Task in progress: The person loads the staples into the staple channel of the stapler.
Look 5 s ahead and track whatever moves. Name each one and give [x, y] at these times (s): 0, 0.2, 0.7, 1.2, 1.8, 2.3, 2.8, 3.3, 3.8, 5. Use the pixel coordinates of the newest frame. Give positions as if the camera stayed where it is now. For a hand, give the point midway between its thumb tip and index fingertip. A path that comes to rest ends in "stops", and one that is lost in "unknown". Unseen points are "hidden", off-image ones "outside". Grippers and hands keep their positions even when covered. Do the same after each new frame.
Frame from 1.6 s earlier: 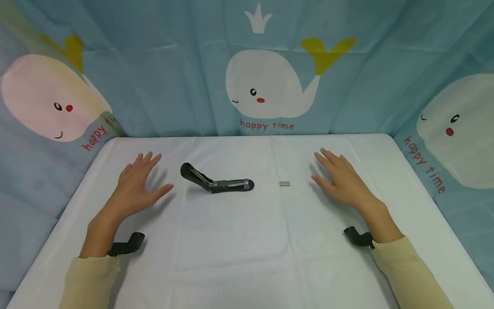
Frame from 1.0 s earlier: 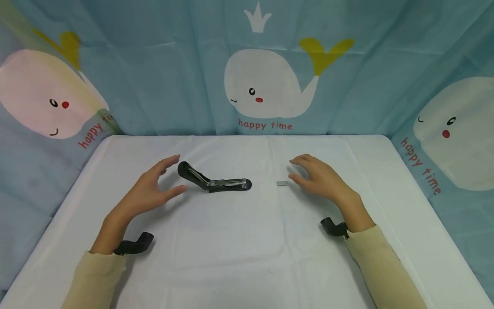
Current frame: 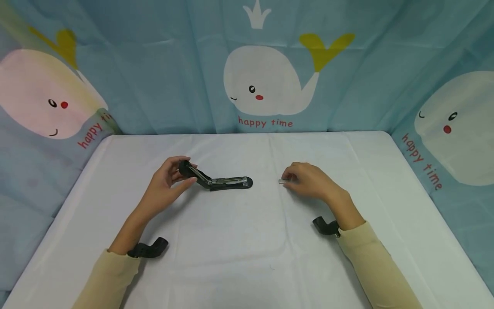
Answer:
strip of silver staples: [283, 181] [282, 181] [282, 181] [279, 180] [260, 176] [247, 175] [240, 178] stops
right hand: [279, 184] [279, 184] [278, 184] [275, 183] [256, 178] [243, 178] [237, 181] stops

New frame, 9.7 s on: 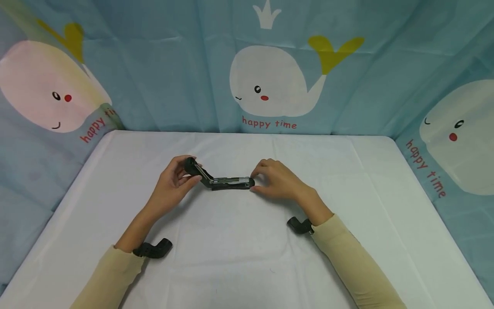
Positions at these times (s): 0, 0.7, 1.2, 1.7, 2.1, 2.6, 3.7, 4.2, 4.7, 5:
black stapler: [218, 181] [218, 181] [219, 181] [219, 181] [221, 180] [222, 180] [225, 179] [230, 176] stops
left hand: [191, 169] [191, 169] [191, 169] [192, 168] [198, 168] [201, 167] [211, 167] [220, 169] [222, 169] [225, 171]

